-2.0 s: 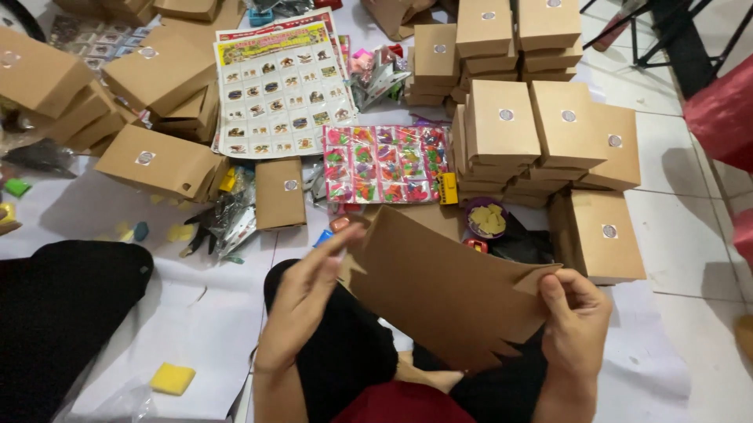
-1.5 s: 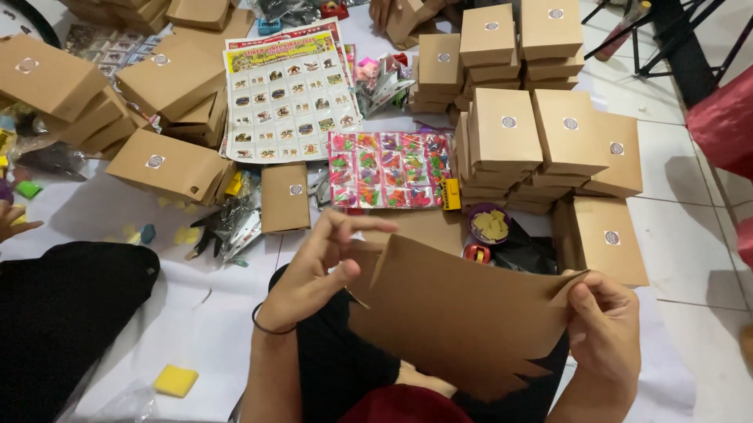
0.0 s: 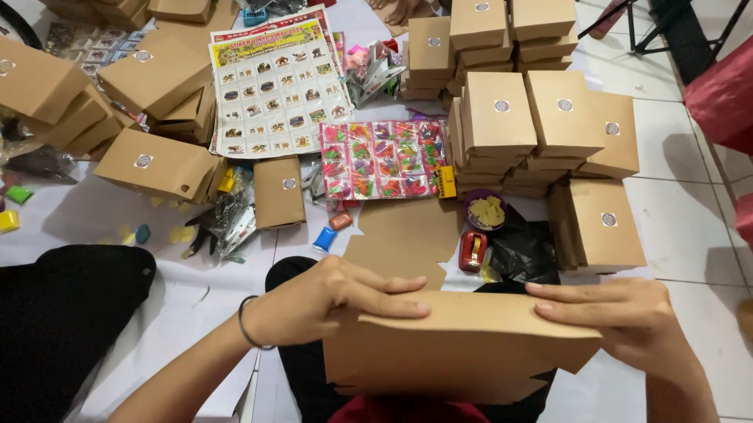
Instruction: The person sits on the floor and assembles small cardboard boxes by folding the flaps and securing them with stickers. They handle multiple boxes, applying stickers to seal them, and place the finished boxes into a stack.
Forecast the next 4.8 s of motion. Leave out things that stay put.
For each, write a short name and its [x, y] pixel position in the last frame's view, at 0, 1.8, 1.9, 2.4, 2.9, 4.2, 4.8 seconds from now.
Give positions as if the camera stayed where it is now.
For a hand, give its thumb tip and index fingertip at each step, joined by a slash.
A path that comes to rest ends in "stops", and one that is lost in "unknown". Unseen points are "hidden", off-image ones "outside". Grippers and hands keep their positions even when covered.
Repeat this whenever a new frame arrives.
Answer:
brown cardboard box blank: [453, 347] [443, 357] [453, 339] [336, 396] [384, 382] [448, 315] [479, 318]
left hand: [338, 318]/[420, 307] [355, 385]/[384, 368] [342, 397]/[393, 372] outside/[329, 378] outside [415, 289]/[404, 291] [445, 271]/[468, 254]

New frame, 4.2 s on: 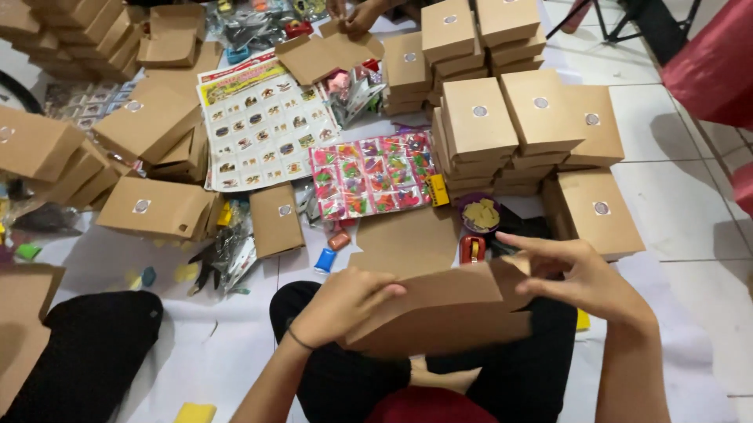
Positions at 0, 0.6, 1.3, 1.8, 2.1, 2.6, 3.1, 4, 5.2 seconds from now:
brown cardboard box blank: [438, 315] [466, 315] [478, 319] [459, 309] [465, 303] [439, 310] [444, 290] [469, 291] [422, 311]
left hand: [404, 293]/[394, 297] [428, 273]/[448, 255] [437, 299]/[441, 273] [451, 299]/[451, 284] [437, 301]/[442, 288] [396, 280]/[393, 276] [464, 280]/[469, 266] [468, 290]/[466, 287] [441, 299]/[443, 291]
right hand: [512, 297]/[496, 243] [493, 283]/[487, 259] [469, 325]/[464, 291] [468, 294]/[466, 285] [476, 287]/[473, 275] [509, 275]/[499, 250] [495, 281]/[483, 274] [524, 284]/[509, 270] [474, 312]/[472, 284]

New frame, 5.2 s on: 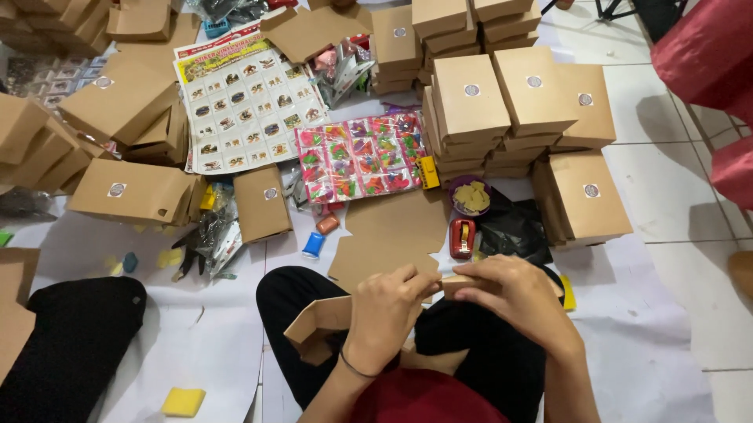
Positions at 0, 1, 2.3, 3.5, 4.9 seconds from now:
brown cardboard box blank: [412, 298] [395, 311] [439, 308] [418, 290] [416, 267]
left hand: [431, 286]/[433, 278] [427, 285]/[411, 291] [456, 285]/[445, 265] [331, 253]/[341, 246] [316, 255]/[338, 227]
right hand: [464, 298]/[463, 270] [513, 300]/[503, 257] [467, 273]/[465, 271] [540, 233]/[491, 215] [490, 222]/[489, 209]

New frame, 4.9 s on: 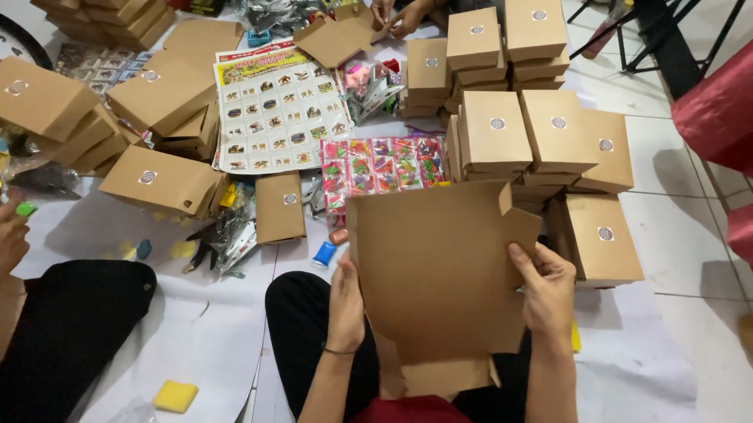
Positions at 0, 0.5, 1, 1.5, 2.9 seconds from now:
brown cardboard box blank: [438, 288] [433, 289] [440, 307] [449, 310] [434, 300]
left hand: [345, 263]/[365, 241] [359, 270]/[372, 258] [366, 270]/[374, 252] [374, 268]/[383, 277] [361, 271]/[372, 265]
right hand: [514, 254]/[514, 242] [537, 261]/[507, 258] [505, 274]/[487, 271] [527, 261]/[521, 280] [500, 293]/[485, 297]

